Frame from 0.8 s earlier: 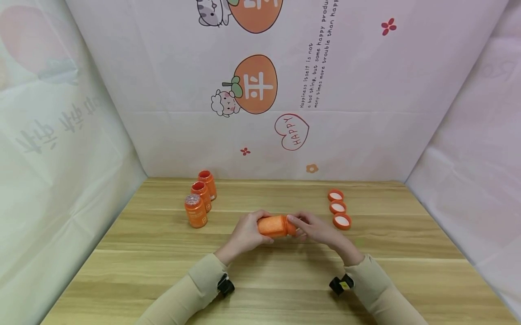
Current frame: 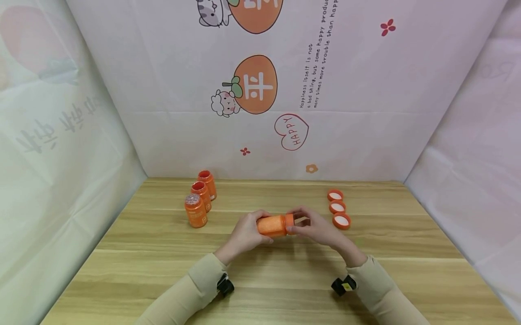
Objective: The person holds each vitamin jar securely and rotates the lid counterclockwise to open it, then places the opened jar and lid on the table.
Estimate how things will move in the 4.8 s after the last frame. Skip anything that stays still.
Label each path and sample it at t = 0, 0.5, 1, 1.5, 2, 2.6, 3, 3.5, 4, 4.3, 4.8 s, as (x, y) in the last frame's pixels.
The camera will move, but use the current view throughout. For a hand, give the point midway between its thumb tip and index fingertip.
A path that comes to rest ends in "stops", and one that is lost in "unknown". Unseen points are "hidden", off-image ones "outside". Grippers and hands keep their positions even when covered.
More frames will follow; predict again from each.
orange vitamin jar: (272, 226) (272, 225) (271, 223) (268, 220) (260, 218) (251, 216) (243, 216) (234, 218) (225, 221) (219, 223) (212, 224)
orange lid with white liner: (290, 224) (292, 222) (294, 220) (295, 219) (299, 222) (304, 226) (309, 227) (318, 229) (327, 232) (331, 233) (338, 235)
left hand: (279, 230) (278, 229) (276, 228) (273, 226) (267, 223) (257, 220) (250, 219) (242, 219) (231, 222) (225, 222) (217, 223)
right hand: (292, 222) (294, 222) (295, 221) (297, 220) (301, 221) (308, 226) (311, 227) (320, 229) (328, 231) (334, 233) (342, 235)

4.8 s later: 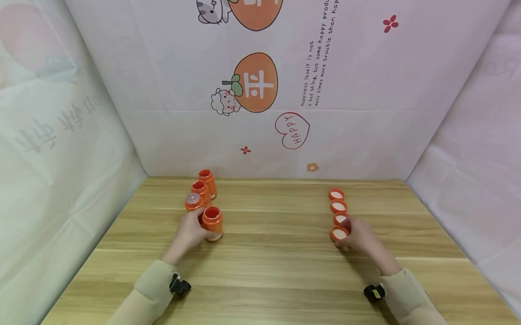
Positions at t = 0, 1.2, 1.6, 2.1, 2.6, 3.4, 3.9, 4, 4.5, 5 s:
orange vitamin jar: (212, 224) (195, 227) (190, 226) stops
orange lid with white liner: (339, 235) (351, 236) (352, 234) (353, 234) (353, 234) (353, 235) (353, 235) (353, 235) (353, 235) hidden
left hand: (218, 223) (201, 227) (195, 226) (192, 226) (192, 224) (186, 217) (186, 231) (190, 234) (207, 242) (220, 239)
right hand: (344, 234) (355, 237) (358, 236) (359, 236) (359, 236) (365, 243) (364, 251) (363, 250) (354, 251) (342, 243)

